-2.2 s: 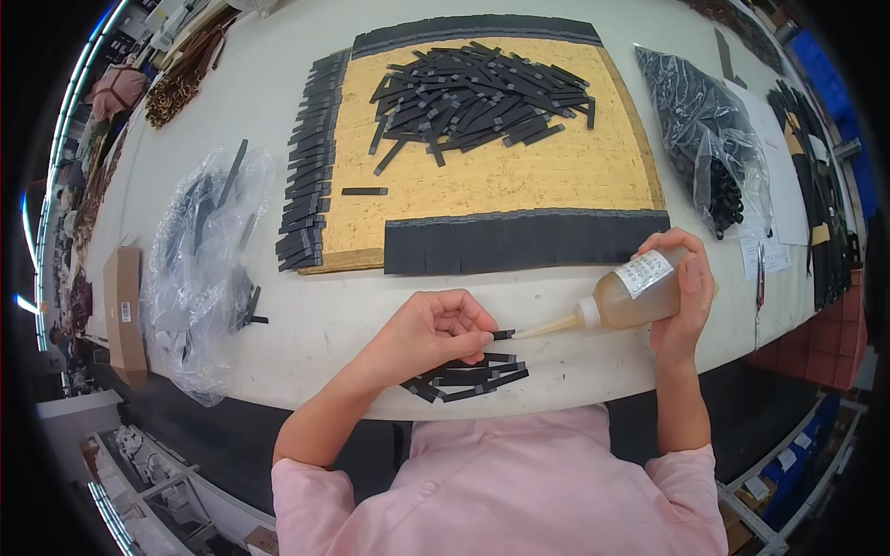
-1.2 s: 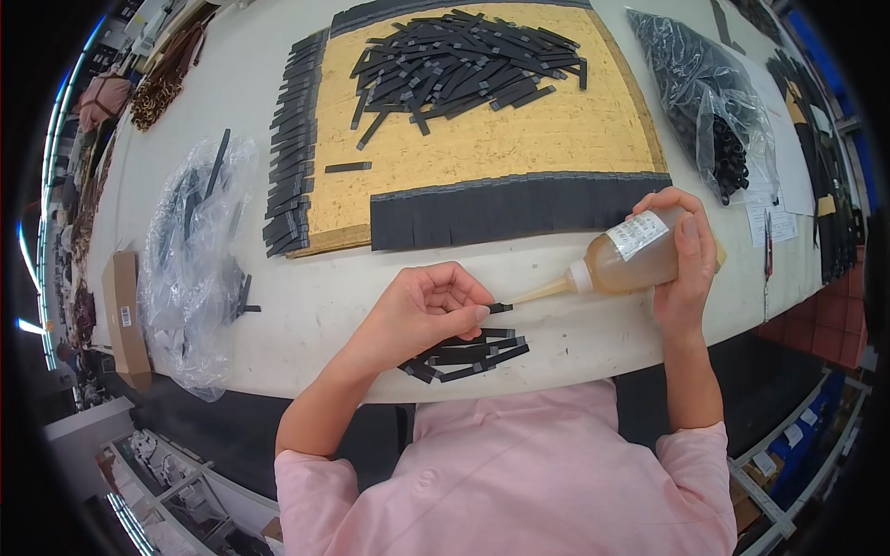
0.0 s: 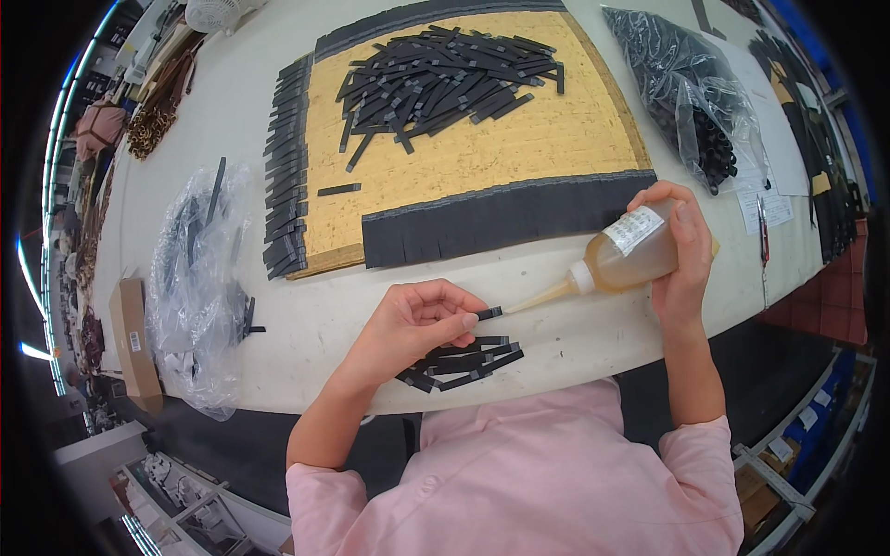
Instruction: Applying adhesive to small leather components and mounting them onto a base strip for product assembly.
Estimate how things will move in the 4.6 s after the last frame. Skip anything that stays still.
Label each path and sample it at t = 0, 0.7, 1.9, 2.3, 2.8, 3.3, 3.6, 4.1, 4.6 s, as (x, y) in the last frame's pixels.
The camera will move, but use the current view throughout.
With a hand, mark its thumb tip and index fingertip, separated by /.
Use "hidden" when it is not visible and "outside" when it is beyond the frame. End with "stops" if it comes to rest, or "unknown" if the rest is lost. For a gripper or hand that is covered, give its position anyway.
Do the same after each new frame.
translucent glue squeeze bottle: (630, 252) (617, 256) (665, 202) (665, 202) (667, 195) (655, 210) (670, 198) (607, 245) (625, 242)
small black leather strip: (484, 314) (479, 315) (334, 246) (357, 243) stops
small black leather strip: (488, 341) (488, 341) (488, 341) (488, 341) (488, 341) (441, 328) (371, 338) (422, 304) (444, 303)
left hand: (473, 318)/(480, 310) (472, 317)/(482, 306) (336, 246)/(325, 250) (354, 241)/(345, 244) (326, 233)/(322, 246) (430, 329)/(428, 322) (391, 348)/(380, 332) (429, 301)/(428, 295) (453, 298)/(448, 299)
right hand: (680, 202)/(649, 195) (663, 202)/(634, 196) (726, 155)/(686, 142) (726, 152)/(686, 142) (728, 151)/(688, 136) (724, 167)/(681, 145) (734, 164)/(687, 137) (669, 203)/(638, 177) (682, 201)/(650, 189)

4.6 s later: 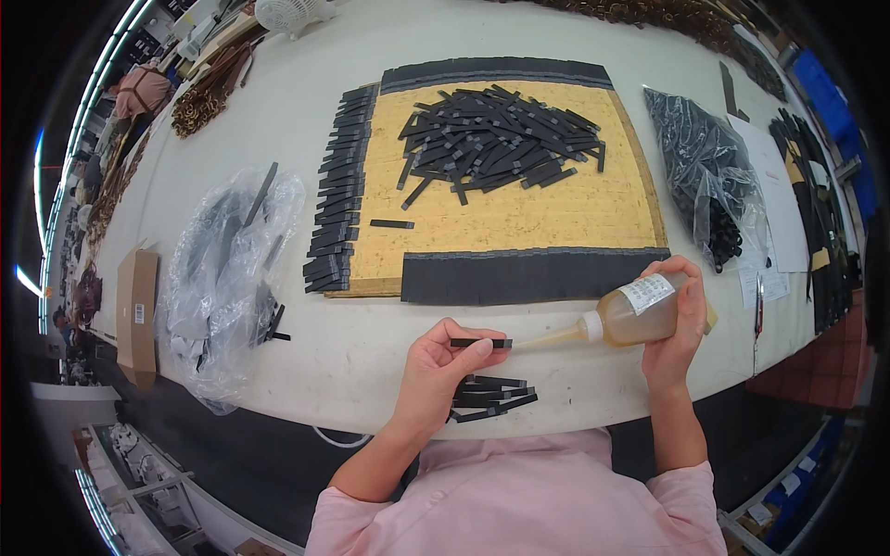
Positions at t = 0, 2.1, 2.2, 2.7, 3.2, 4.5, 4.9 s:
translucent glue squeeze bottle: (640, 310) (632, 307) (629, 308) (627, 311) (714, 278) (632, 312) (626, 307)
small black leather strip: (480, 343) (484, 340) (482, 341) (484, 338) (462, 364) (490, 344) (493, 344)
left hand: (486, 340)/(480, 341) (488, 337)/(481, 347) (488, 337)/(481, 347) (488, 338)/(482, 342) (438, 350)/(448, 360) (473, 335)/(478, 358) (475, 333)/(472, 365)
right hand: (691, 280)/(666, 267) (679, 274)/(654, 266) (677, 275)/(654, 266) (676, 272)/(652, 266) (774, 266)/(747, 238) (674, 269)/(646, 265) (676, 271)/(649, 265)

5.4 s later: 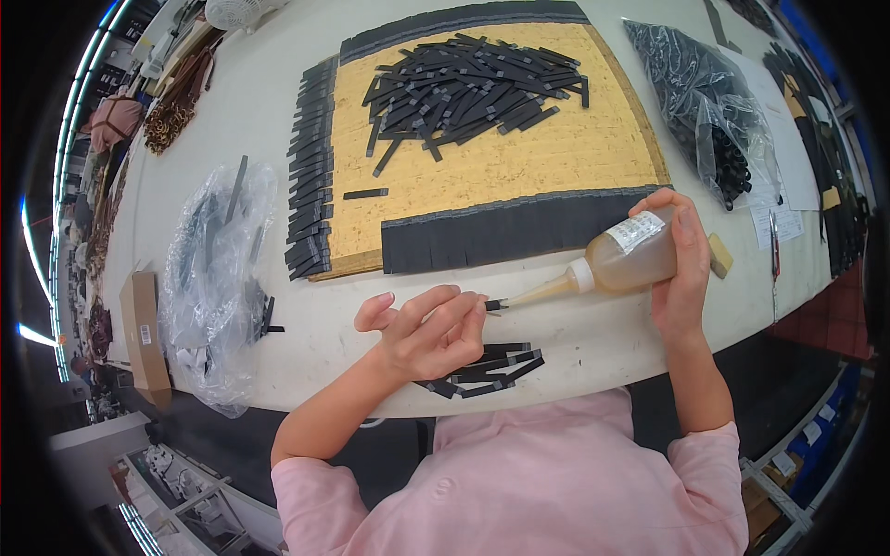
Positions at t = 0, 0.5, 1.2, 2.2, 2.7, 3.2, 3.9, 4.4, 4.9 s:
translucent glue squeeze bottle: (631, 253) (631, 252) (630, 252) (630, 261) (644, 255) (630, 252) (632, 249) (725, 154) (650, 225)
small black leather strip: (491, 304) (491, 305) (492, 304) (493, 300) (492, 308) (489, 306) (488, 305) (460, 312) (432, 334)
left hand: (465, 299)/(467, 334) (467, 301)/(474, 325) (467, 299)/(475, 324) (466, 300)/(474, 320) (467, 304)/(476, 328) (463, 304)/(468, 330) (464, 302)/(471, 325) (443, 313)/(448, 331) (439, 343)/(425, 344)

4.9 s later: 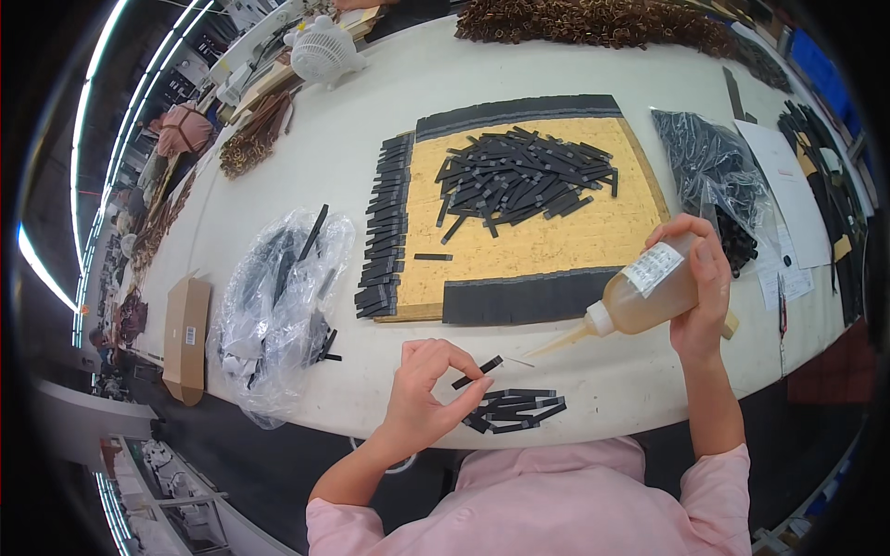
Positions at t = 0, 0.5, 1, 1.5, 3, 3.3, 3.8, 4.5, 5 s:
translucent glue squeeze bottle: (649, 289) (782, 221) (707, 264) (698, 271) (697, 289) (648, 321) stops
small black leather strip: (477, 373) (376, 329) (423, 307) (433, 301) (440, 302) stops
small black leather strip: hidden hidden hidden hidden (474, 366) (513, 357) stops
left hand: (481, 380)/(471, 378) (386, 337)/(383, 324) (421, 306)/(413, 305) (430, 299)/(420, 302) (473, 363)/(464, 354) (512, 354)/(505, 351) (516, 351)/(511, 357) stops
right hand: (704, 240)/(673, 229) (834, 235)/(814, 196) (758, 236)/(735, 216) (745, 242)/(726, 221) (759, 262)/(721, 231) (696, 285)/(671, 272) (694, 288)/(674, 285) stops

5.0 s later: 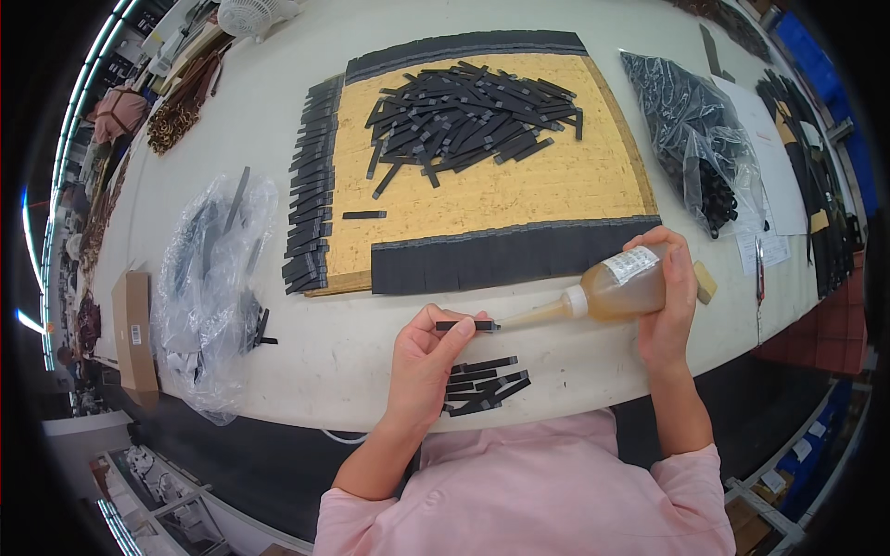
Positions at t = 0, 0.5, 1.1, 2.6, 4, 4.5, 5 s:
translucent glue squeeze bottle: (624, 284) (629, 285) (635, 287) (623, 284) (672, 271) (619, 284) (616, 284)
small black leather strip: (467, 325) (469, 325) (469, 324) (471, 323) (462, 352) (477, 337) (478, 335)
left hand: (467, 321)/(463, 328) (467, 320)/(463, 329) (467, 320)/(462, 327) (473, 321)/(468, 325) (448, 341)/(443, 352) (459, 330)/(455, 361) (456, 329)/(449, 367)

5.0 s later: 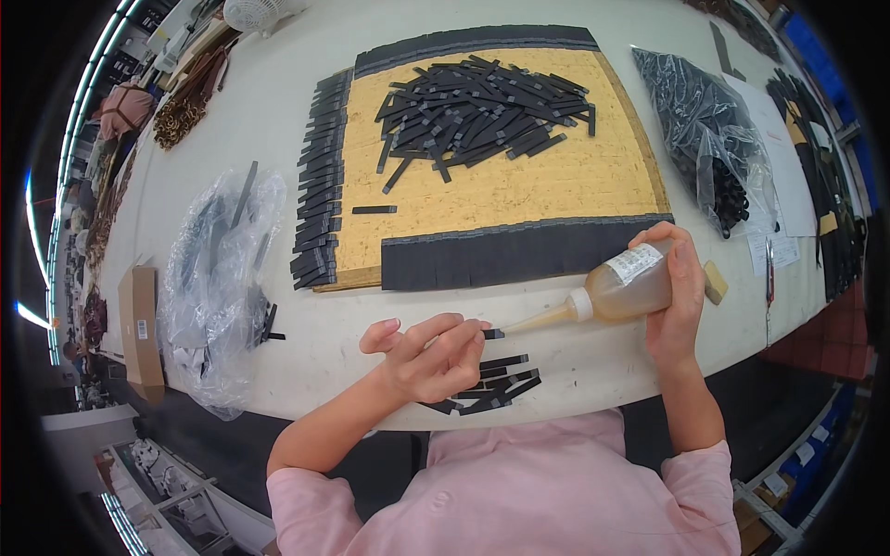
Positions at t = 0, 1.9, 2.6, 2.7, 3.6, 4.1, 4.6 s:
translucent glue squeeze bottle: (629, 284) (626, 281) (622, 284) (623, 287) (624, 288) (678, 249) (668, 225)
small black leather strip: (489, 334) (494, 328) (493, 326) (493, 327) (490, 328) (479, 324) (388, 314)
left hand: (467, 327)/(460, 366) (467, 326)/(472, 349) (467, 325)/(475, 346) (466, 327)/(475, 344) (464, 327)/(465, 354) (461, 318)/(461, 334) (391, 314)/(382, 311)
right hand: (681, 240)/(652, 236) (678, 241)/(649, 236) (673, 241)/(645, 239) (673, 242)/(645, 240) (671, 241)/(642, 240) (735, 209)/(703, 196) (735, 189)/(705, 165)

